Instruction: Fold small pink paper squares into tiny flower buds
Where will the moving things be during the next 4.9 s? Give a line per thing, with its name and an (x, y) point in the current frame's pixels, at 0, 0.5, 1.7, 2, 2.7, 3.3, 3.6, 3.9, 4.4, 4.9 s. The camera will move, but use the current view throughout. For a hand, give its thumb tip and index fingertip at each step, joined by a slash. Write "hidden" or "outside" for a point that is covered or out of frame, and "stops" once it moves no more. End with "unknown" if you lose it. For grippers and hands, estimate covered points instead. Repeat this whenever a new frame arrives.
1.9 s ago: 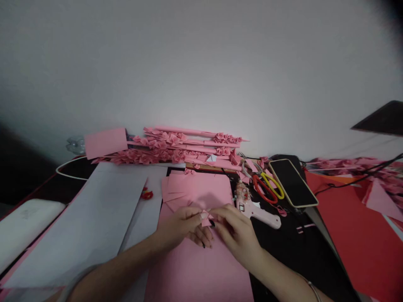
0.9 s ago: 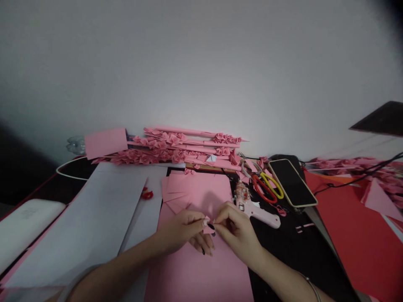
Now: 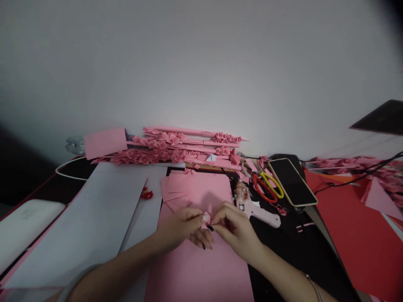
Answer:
small folded pink paper piece: (206, 221) (206, 218) (210, 222) (210, 222) (210, 225) (210, 225) (210, 227) (210, 229) (209, 223) (209, 223)
left hand: (215, 214)/(208, 229) (215, 221)/(209, 229) (214, 226)/(215, 237) (215, 227)/(211, 236) (217, 231)/(211, 239) (218, 233)/(210, 239) (220, 236)/(211, 242) (218, 238)/(211, 247) (214, 229)/(207, 238) (216, 227)/(211, 236)
right hand: (211, 222)/(214, 227) (217, 217)/(216, 226) (215, 218)/(226, 232) (215, 220)/(226, 233) (210, 220)/(220, 238) (210, 225)/(221, 239) (208, 227)/(220, 242) (209, 229)/(219, 245) (213, 220)/(222, 235) (213, 223)/(222, 238)

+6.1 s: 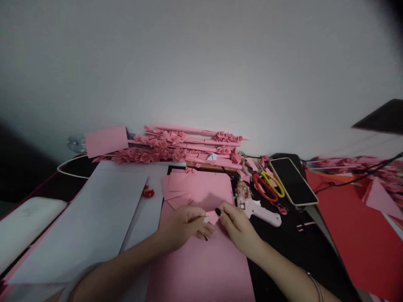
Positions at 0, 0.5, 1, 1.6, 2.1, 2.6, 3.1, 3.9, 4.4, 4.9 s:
small folded pink paper piece: (212, 217) (210, 214) (208, 214) (208, 212) (210, 213) (208, 213) (207, 213) (207, 214) (214, 217) (212, 225)
left hand: (213, 220)/(203, 228) (212, 214)/(212, 224) (213, 213)/(214, 222) (212, 211)/(212, 216) (212, 214)/(209, 223) (210, 210)/(215, 215) (209, 211)/(215, 213) (211, 217)/(214, 219) (212, 221)/(207, 232) (213, 223)/(211, 235)
right hand: (219, 210)/(220, 223) (220, 217)/(206, 203) (217, 220)/(204, 207) (214, 217)/(206, 210) (213, 219)/(205, 209) (218, 221)/(204, 206) (218, 221)/(204, 209) (219, 222)/(205, 215) (225, 206)/(218, 206) (215, 217)/(224, 232)

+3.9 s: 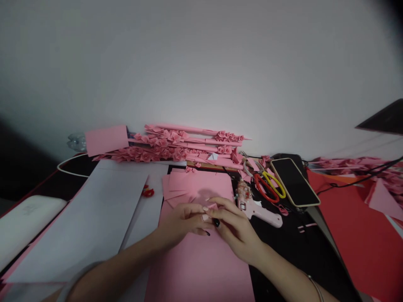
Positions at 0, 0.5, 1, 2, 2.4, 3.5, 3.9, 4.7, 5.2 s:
small folded pink paper piece: (208, 215) (215, 218) (212, 226) (209, 220) (208, 218) (206, 214) (205, 215) (206, 222) (206, 219)
left hand: (211, 217)/(215, 220) (212, 222)/(207, 232) (213, 224)/(211, 235) (215, 225)/(210, 234) (210, 223)/(205, 231) (209, 217)/(208, 225) (208, 218)/(208, 227) (213, 226)/(210, 233) (212, 222)/(211, 229)
right hand: (220, 222)/(205, 216) (226, 206)/(219, 207) (215, 218)/(224, 233) (217, 217)/(220, 227) (217, 218)/(218, 229) (218, 221)/(210, 214) (215, 224)/(210, 219) (216, 228)/(206, 228) (216, 226)/(205, 221)

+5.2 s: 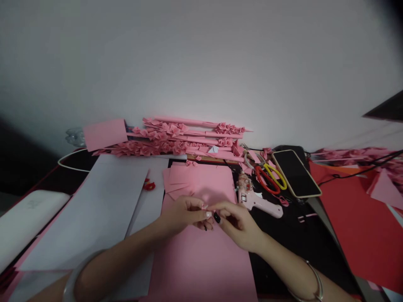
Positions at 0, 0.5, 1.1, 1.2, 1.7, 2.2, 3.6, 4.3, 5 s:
small folded pink paper piece: (207, 211) (211, 212) (211, 224) (211, 223) (211, 226) (210, 206) (213, 206) (212, 206) (209, 209)
left hand: (213, 214)/(212, 220) (217, 216)/(213, 224) (219, 229)/(213, 238) (219, 229)/(212, 237) (217, 233)/(214, 240) (212, 211)/(210, 219) (208, 202)/(212, 216) (208, 204)/(214, 214) (207, 215)/(211, 215)
right hand: (217, 217)/(206, 212) (223, 213)/(215, 221) (213, 218)/(219, 231) (213, 218)/(219, 230) (214, 224)/(222, 236) (224, 204)/(219, 206) (218, 203)/(220, 207) (218, 202)/(221, 206) (215, 208)/(217, 210)

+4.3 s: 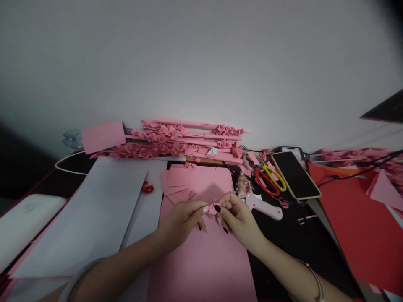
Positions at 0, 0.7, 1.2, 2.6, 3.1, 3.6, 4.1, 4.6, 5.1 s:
small folded pink paper piece: (212, 209) (208, 212) (209, 216) (211, 218) (212, 226) (212, 226) stops
left hand: (207, 207)/(213, 217) (206, 218)/(210, 218) (208, 221)/(207, 223) (212, 220)/(203, 211) (214, 230)/(207, 217) (216, 234)/(213, 238) (216, 234)/(211, 238) (216, 228)/(211, 234) (213, 227)/(206, 236)
right hand: (217, 205)/(220, 209) (214, 211)/(216, 213) (213, 218)/(217, 230) (214, 218)/(221, 228) (212, 221)/(221, 232) (211, 220)/(224, 229) stops

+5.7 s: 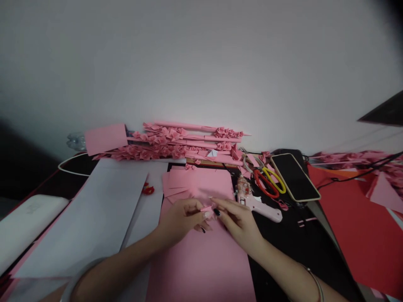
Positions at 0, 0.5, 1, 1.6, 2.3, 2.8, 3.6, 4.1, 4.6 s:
left hand: (211, 212)/(206, 219) (211, 207)/(207, 214) (211, 212)/(213, 219) (209, 208)/(208, 215) (211, 208)/(208, 211) (214, 218)/(211, 226) (214, 222)/(210, 232) stops
right hand: (219, 210)/(209, 201) (218, 212)/(207, 205) (218, 211)/(208, 209) (219, 218)/(204, 209) (217, 220)/(203, 209) (217, 213)/(214, 214) (217, 217)/(205, 207) (217, 218)/(204, 207) (216, 215)/(205, 216)

